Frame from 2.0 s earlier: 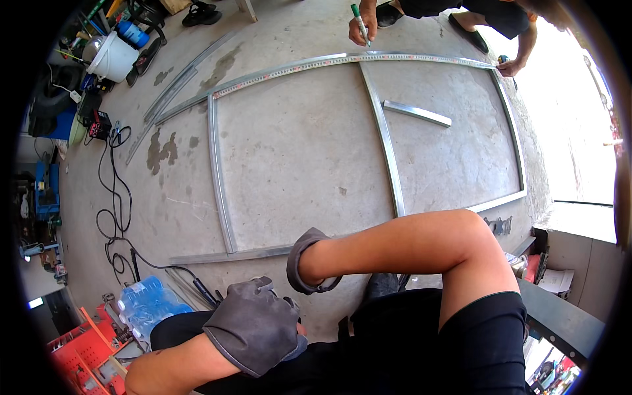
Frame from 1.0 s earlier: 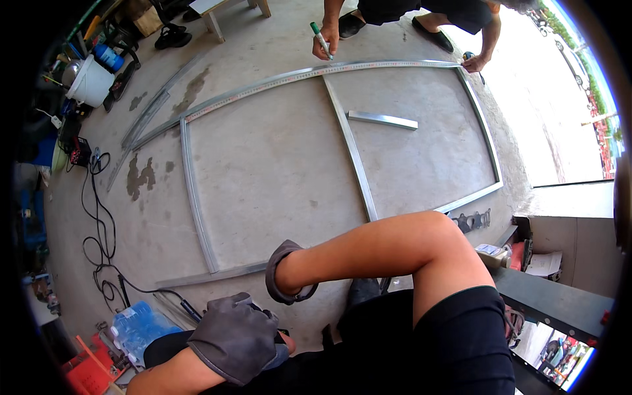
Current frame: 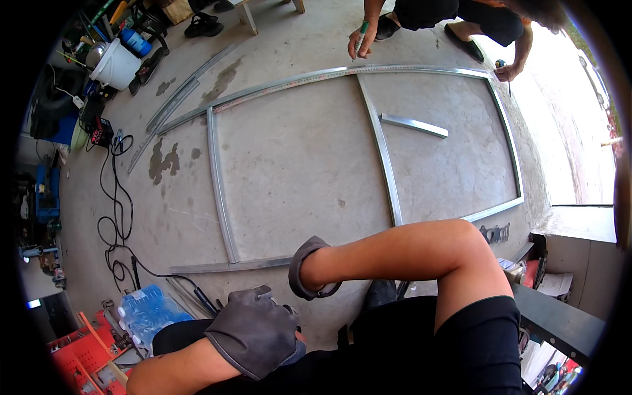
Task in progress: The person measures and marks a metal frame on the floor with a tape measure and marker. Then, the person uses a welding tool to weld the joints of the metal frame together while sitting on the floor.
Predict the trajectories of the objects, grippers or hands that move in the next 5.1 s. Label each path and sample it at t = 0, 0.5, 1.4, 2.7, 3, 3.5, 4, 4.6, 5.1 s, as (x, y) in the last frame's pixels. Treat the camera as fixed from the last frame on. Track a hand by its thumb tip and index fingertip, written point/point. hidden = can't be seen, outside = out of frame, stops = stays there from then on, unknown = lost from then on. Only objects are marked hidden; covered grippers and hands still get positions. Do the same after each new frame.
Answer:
metal square tube crossbar: (383, 147) (383, 147) (383, 147) (400, 148) (400, 148) (403, 149) stops
left hand: (299, 337)/(280, 335) (300, 337)/(280, 332) (297, 336)/(278, 334) (295, 336)/(275, 335) (303, 345)/(283, 325) (305, 348)/(284, 327) (304, 349)/(285, 327) (311, 344)/(280, 333) (310, 347)/(282, 329)
right hand: (313, 288)/(307, 284) (316, 288)/(312, 283) (316, 256)/(317, 249) (405, 162)/(403, 157) (401, 160)/(401, 157) (402, 162)/(403, 157) (397, 157)/(403, 156) (396, 155)/(404, 155) (406, 161)/(405, 157)

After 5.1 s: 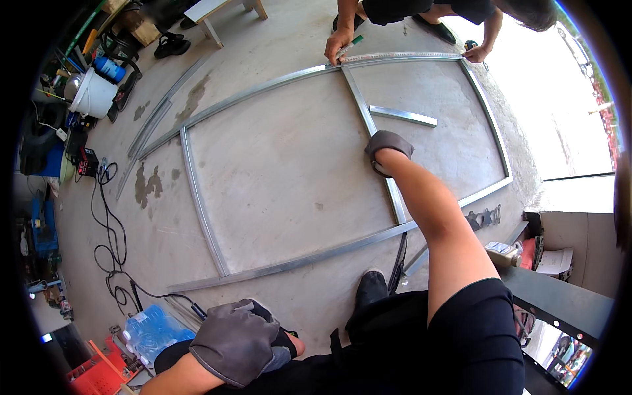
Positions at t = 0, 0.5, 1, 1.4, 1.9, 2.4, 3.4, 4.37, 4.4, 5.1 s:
metal square tube crossbar: (376, 142) (372, 141) (372, 142) (371, 141) (370, 140) (371, 140) (368, 132) stops
left hand: (292, 354)/(265, 339) (292, 356)/(271, 332) (292, 356)/(271, 333) (290, 356)/(270, 331) (288, 356)/(267, 333) (290, 355)/(269, 332) (290, 352)/(272, 333) (207, 277)/(205, 277) (204, 270)/(201, 270) (218, 239)/(218, 240)
right hand: (379, 154)/(378, 150) (378, 159)/(376, 153) (377, 162)/(374, 152) (377, 159)/(374, 152) (377, 160)/(374, 152) (377, 152)/(376, 149) (268, 217)/(275, 213) (278, 275)/(299, 261) (278, 274)/(300, 260) (313, 271)/(334, 257)

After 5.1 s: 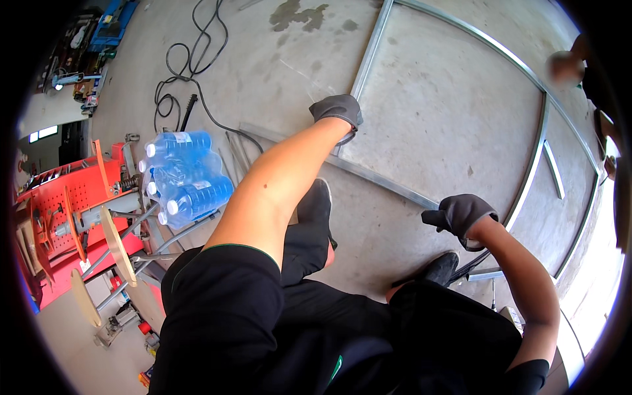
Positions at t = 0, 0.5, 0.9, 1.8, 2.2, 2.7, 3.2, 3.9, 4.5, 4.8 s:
left hand: (349, 117)/(345, 117) (352, 117)/(345, 115) (348, 119)/(341, 116) (351, 119)/(342, 117) (352, 118)/(343, 115) (344, 120)/(339, 119) (348, 120)/(337, 118) (372, 156)/(363, 151) (324, 193)/(316, 186) (342, 210)/(329, 202)
right hand: (429, 221)/(446, 223) (430, 218)/(448, 222) (430, 216)/(448, 220) (440, 218)/(451, 217) (447, 216)/(455, 216) (446, 212)/(444, 216) (443, 214)/(439, 213) (442, 209)/(431, 205) (427, 204)/(437, 203) (437, 205)/(431, 204)

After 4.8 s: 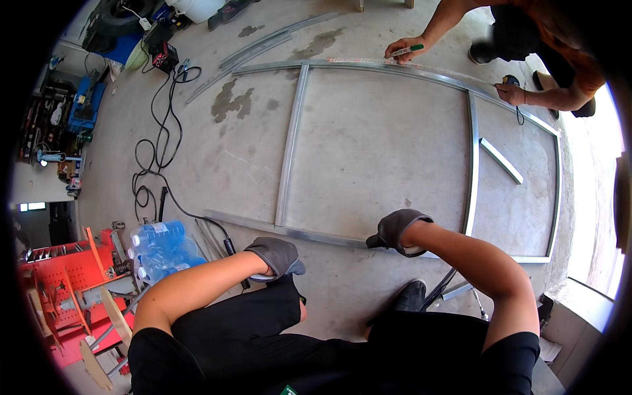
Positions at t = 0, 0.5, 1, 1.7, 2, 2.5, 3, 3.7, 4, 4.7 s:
left hand: (299, 270)/(289, 265) (302, 250)/(292, 242) (292, 148)/(292, 143) (310, 115)/(292, 99) (313, 114)/(294, 98) (313, 115)/(292, 99) (314, 113)/(291, 96) stops
right hand: (384, 243)/(380, 244) (402, 238)/(378, 245) (401, 246)/(401, 240) (353, 155)/(350, 177) (355, 155)/(351, 176) (355, 156)/(353, 177) (356, 157)/(351, 178) (356, 153)/(350, 177) (356, 155)/(355, 176) (355, 156)/(356, 175)

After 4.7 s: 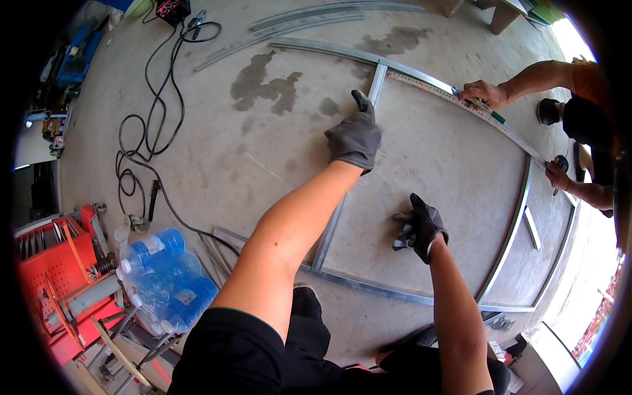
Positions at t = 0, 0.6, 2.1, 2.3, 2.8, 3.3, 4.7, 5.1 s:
metal square tube crossbar: (350, 168) (343, 166) (338, 162) (343, 165) (348, 166) (343, 179) (350, 174) (350, 169)
right hand: (411, 195)/(404, 214) (406, 193)/(399, 209) (406, 194)/(393, 210) (406, 194)/(398, 207) (412, 193)/(406, 200) (413, 189)/(400, 208) (413, 199)/(406, 208) (407, 201)/(398, 214)

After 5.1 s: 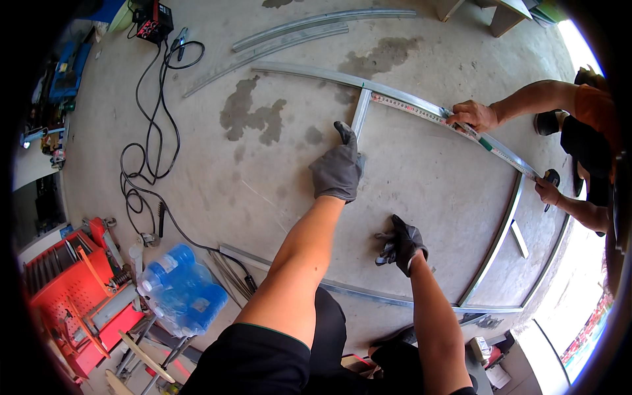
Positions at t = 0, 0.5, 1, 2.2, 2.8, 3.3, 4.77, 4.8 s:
metal square tube crossbar: (339, 190) (337, 184) (331, 177) (329, 173) (330, 173) (330, 171) (332, 198) (333, 198)
right hand: (394, 215)/(386, 225) (425, 288)/(409, 299) outside (474, 392)/(461, 390) (460, 390)/(457, 385) (458, 391)/(453, 387) (402, 340)/(405, 330) (403, 338)/(406, 329)

